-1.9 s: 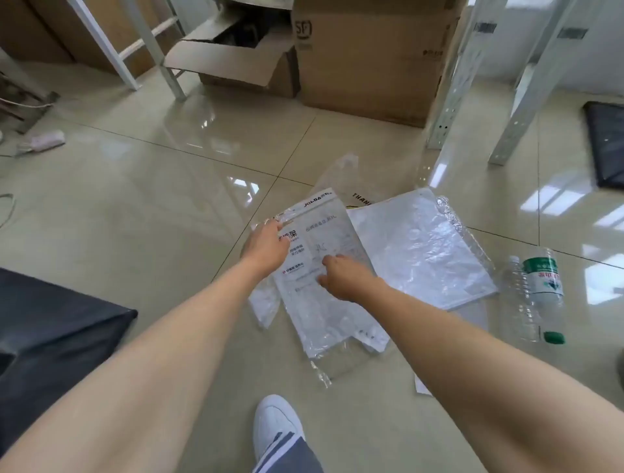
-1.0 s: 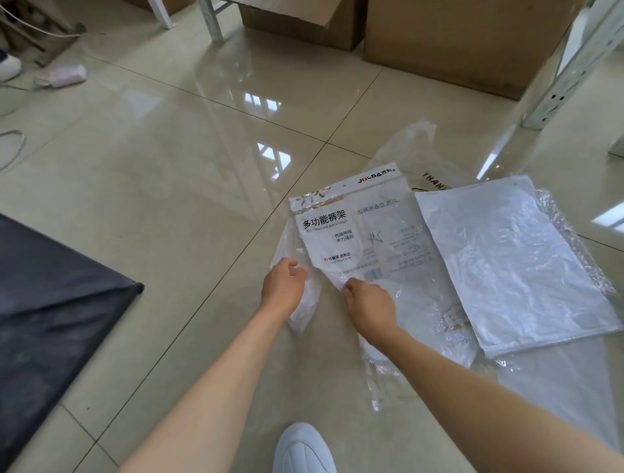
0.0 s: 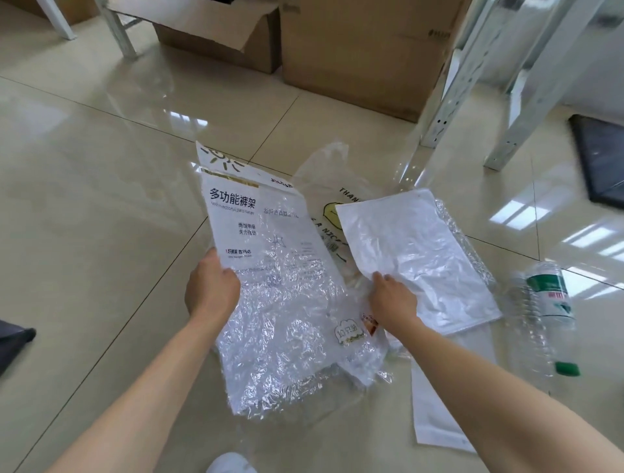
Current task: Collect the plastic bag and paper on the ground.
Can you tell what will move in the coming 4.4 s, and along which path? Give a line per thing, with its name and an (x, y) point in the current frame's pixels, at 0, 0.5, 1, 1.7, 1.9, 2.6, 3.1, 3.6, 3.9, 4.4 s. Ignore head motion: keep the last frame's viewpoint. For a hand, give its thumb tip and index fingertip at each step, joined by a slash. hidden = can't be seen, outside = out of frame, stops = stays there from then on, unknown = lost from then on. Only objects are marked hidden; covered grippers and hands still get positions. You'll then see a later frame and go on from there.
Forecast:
large printed plastic packaging bag: (278, 288) (258, 286) (246, 298) (218, 301) (223, 305) (220, 309) (238, 311) stops
large white plastic bag: (417, 261) (319, 271) (256, 298) (231, 301) (235, 301) (235, 338) (247, 358) (249, 364) (246, 363) (245, 371)
smiley thank-you plastic bag: (334, 200) (334, 200) (334, 200) (320, 215) (313, 212) (190, 256) (228, 283) (241, 289) (244, 288) (229, 248)
small white pouch with orange picture: (371, 341) (371, 341) (371, 341) (371, 341) (371, 341) (371, 341) (370, 310) (375, 307) (361, 310) (234, 282)
left hand: (221, 271)/(230, 256) (240, 246)/(252, 249) (199, 273)/(196, 289) (164, 278)/(158, 293) (165, 280)/(161, 288) (196, 243)/(201, 271) (201, 281)/(194, 285) (202, 286)/(195, 294) (204, 284)/(201, 290) (228, 279)/(231, 281)
right hand: (380, 289)/(378, 279) (278, 290)/(276, 289) (329, 268)/(329, 247) (335, 239)/(335, 255) (342, 230)/(338, 243) (221, 283)/(215, 275) (347, 312)/(382, 307) (364, 319)/(382, 311) (374, 307)/(397, 296) (242, 260)/(238, 279)

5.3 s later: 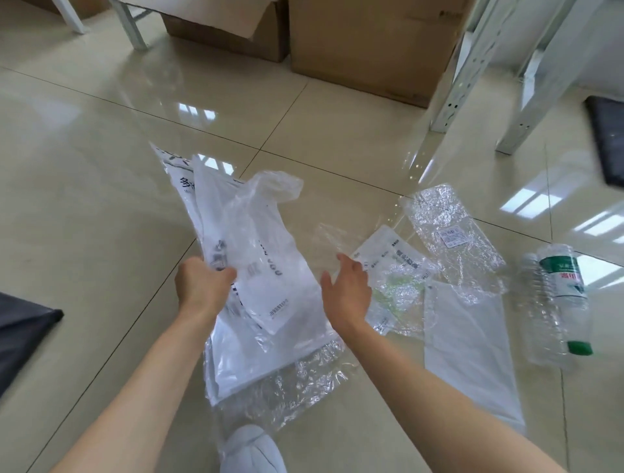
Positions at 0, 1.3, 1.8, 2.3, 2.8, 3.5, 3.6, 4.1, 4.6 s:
large printed plastic packaging bag: (258, 293) (259, 295) (258, 299) (262, 295) (269, 296) (222, 292) (198, 298) (159, 321) (229, 290)
smiley thank-you plastic bag: (261, 210) (255, 202) (259, 211) (271, 206) (271, 200) (230, 172) (214, 170) (175, 193) (239, 181)
small clear wrapper with barcode: (375, 283) (243, 286) (257, 280) (269, 280) hidden hidden hidden hidden hidden
white pouch with green print: (392, 275) (392, 275) (392, 275) (373, 255) (244, 276) (179, 265) (161, 268) (118, 289) (159, 272)
small translucent plastic bag: hidden hidden hidden hidden hidden hidden hidden (237, 237) (326, 229)
left hand: (235, 273)/(220, 276) (235, 244)/(248, 261) (238, 273)/(230, 269) (247, 271)/(240, 270) (257, 271)/(255, 265) (196, 266)/(197, 249) (173, 273)/(174, 256) (123, 292)/(125, 277) (210, 265)/(210, 253)
right hand: (323, 268)/(340, 251) (235, 285)/(250, 247) (328, 272)/(355, 250) (346, 285)/(362, 271) (267, 294)/(278, 243) (303, 260)/(310, 239) (292, 262)/(293, 237) (244, 288)/(237, 268) (339, 239)/(340, 241)

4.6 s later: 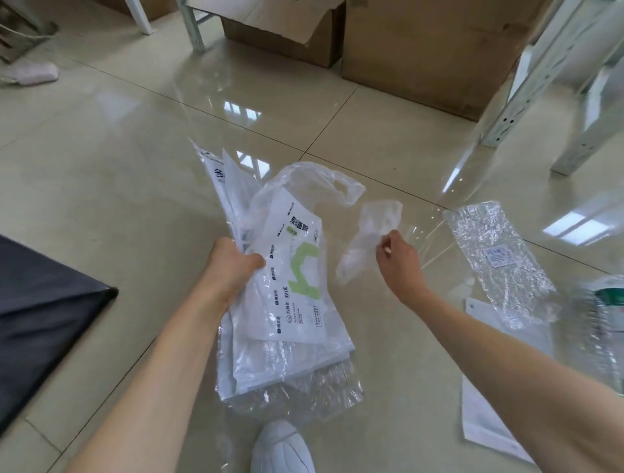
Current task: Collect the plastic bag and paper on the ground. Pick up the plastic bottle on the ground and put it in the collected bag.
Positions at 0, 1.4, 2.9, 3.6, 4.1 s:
large printed plastic packaging bag: (278, 288) (409, 273) (423, 264) (439, 283) (481, 284)
smiley thank-you plastic bag: (297, 183) (434, 195) (449, 185) (461, 196) (517, 204)
white pouch with green print: (291, 268) (511, 278) hidden hidden hidden
small translucent plastic bag: (371, 237) (406, 233) hidden hidden hidden
flat frosted white pouch: (497, 380) (527, 373) (459, 262) (485, 253) (517, 309)
crinkled clear bag with label: (500, 257) (500, 257) (488, 258) (435, 256) (475, 263)
left hand: (263, 262)/(263, 250) (401, 247)/(389, 239) (409, 237)/(404, 233) (437, 254)/(426, 249) (472, 258)/(465, 251)
right hand: (383, 248)/(384, 250) (511, 377)/(497, 367) (489, 282)/(482, 277) (437, 276)/(444, 241) (589, 338)/(618, 347)

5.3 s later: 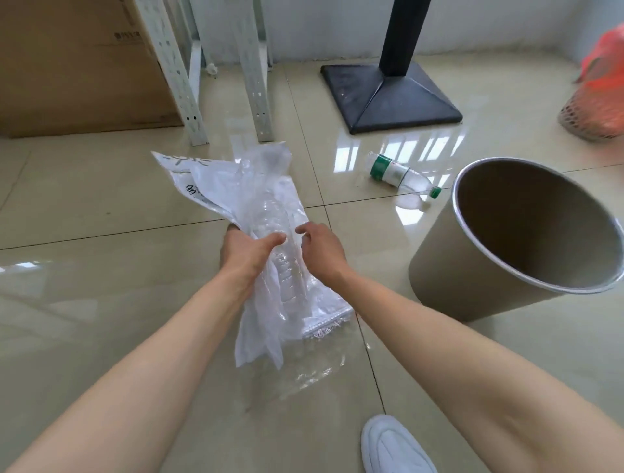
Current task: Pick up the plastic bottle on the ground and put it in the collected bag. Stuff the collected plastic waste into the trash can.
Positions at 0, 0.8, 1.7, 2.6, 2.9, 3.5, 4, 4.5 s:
large printed plastic packaging bag: (273, 254) (327, 200) (357, 174) (359, 170) (350, 169) (421, 60) outside outside
clear bottle with white cap: (283, 258) (328, 199) (354, 175) (363, 175) (356, 182) (408, 93) outside (618, 168)
bottle with green label and cap: (402, 177) (402, 177) (402, 177) (420, 125) (404, 120) hidden hidden outside
left hand: (289, 233)/(263, 229) (335, 179)/(308, 176) (365, 153)/(343, 163) (369, 149)/(346, 152) (368, 153)/(349, 150) (442, 81)/(428, 64) outside outside
right hand: (310, 236)/(298, 229) (387, 195)/(384, 188) (417, 150)/(421, 143) (387, 156)/(403, 160) (363, 147)/(370, 162) (458, 41)/(445, 69) outside outside

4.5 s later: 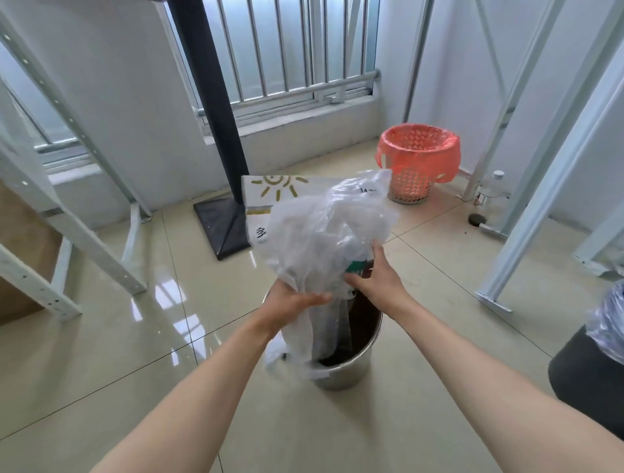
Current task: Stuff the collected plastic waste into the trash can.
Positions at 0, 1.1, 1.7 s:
large printed plastic packaging bag: (317, 258) (318, 305) (324, 314)
clear bottle with white cap: (327, 288) hidden (353, 345)
left hand: (331, 297)/(325, 267) (317, 346)/(300, 333) (308, 346)/(294, 330)
right hand: (340, 275)/(360, 246) (338, 314)/(331, 291) (356, 317)/(348, 301)

